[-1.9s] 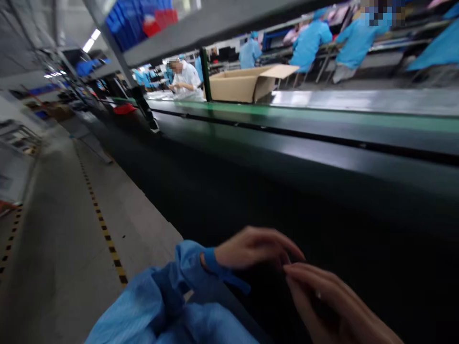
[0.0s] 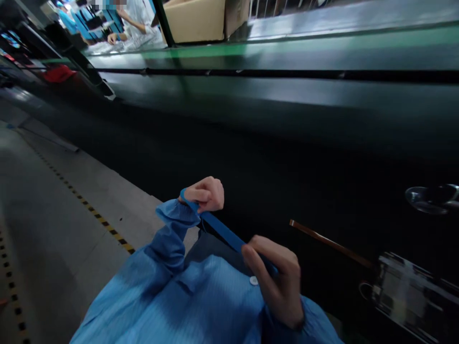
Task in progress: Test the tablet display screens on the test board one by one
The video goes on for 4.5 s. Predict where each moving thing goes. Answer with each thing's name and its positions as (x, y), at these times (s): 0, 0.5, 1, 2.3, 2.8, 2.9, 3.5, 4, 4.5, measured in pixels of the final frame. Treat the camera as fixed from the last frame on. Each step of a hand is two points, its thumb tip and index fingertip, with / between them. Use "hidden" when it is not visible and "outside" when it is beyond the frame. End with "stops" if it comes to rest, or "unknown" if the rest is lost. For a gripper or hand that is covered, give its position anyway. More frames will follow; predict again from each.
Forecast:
left hand: (213, 190)/(202, 205) (257, 174)/(260, 198) (259, 182)/(265, 211) (239, 173)/(250, 172) (250, 213)/(248, 215) (244, 226)/(237, 228) outside (309, 291)/(312, 308) (276, 210)/(282, 210)
right hand: (239, 241)/(246, 270) (212, 230)/(215, 229) (215, 232)/(220, 235) (209, 241)/(216, 226) (222, 233)/(232, 250) (221, 238)/(229, 249) (222, 244)/(218, 243) (321, 245)/(306, 242) (215, 255)/(214, 255)

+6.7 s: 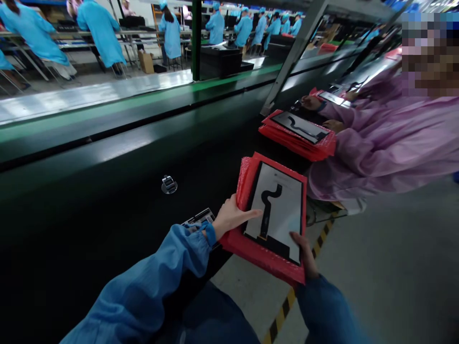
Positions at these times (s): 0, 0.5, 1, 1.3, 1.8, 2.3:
stack of tablet screens in red bubble sleeves: (273, 216) (281, 230) (112, 276) outside (75, 319) (75, 319)

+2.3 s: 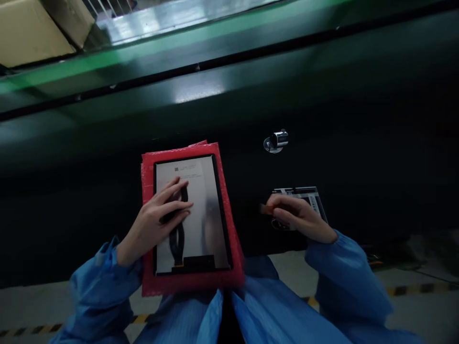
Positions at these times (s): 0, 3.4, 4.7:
test board with orange ribbon cable: (298, 205) (256, 210) (256, 210)
left hand: (185, 213)/(193, 198) (133, 285)/(148, 312) (219, 218)/(221, 218)

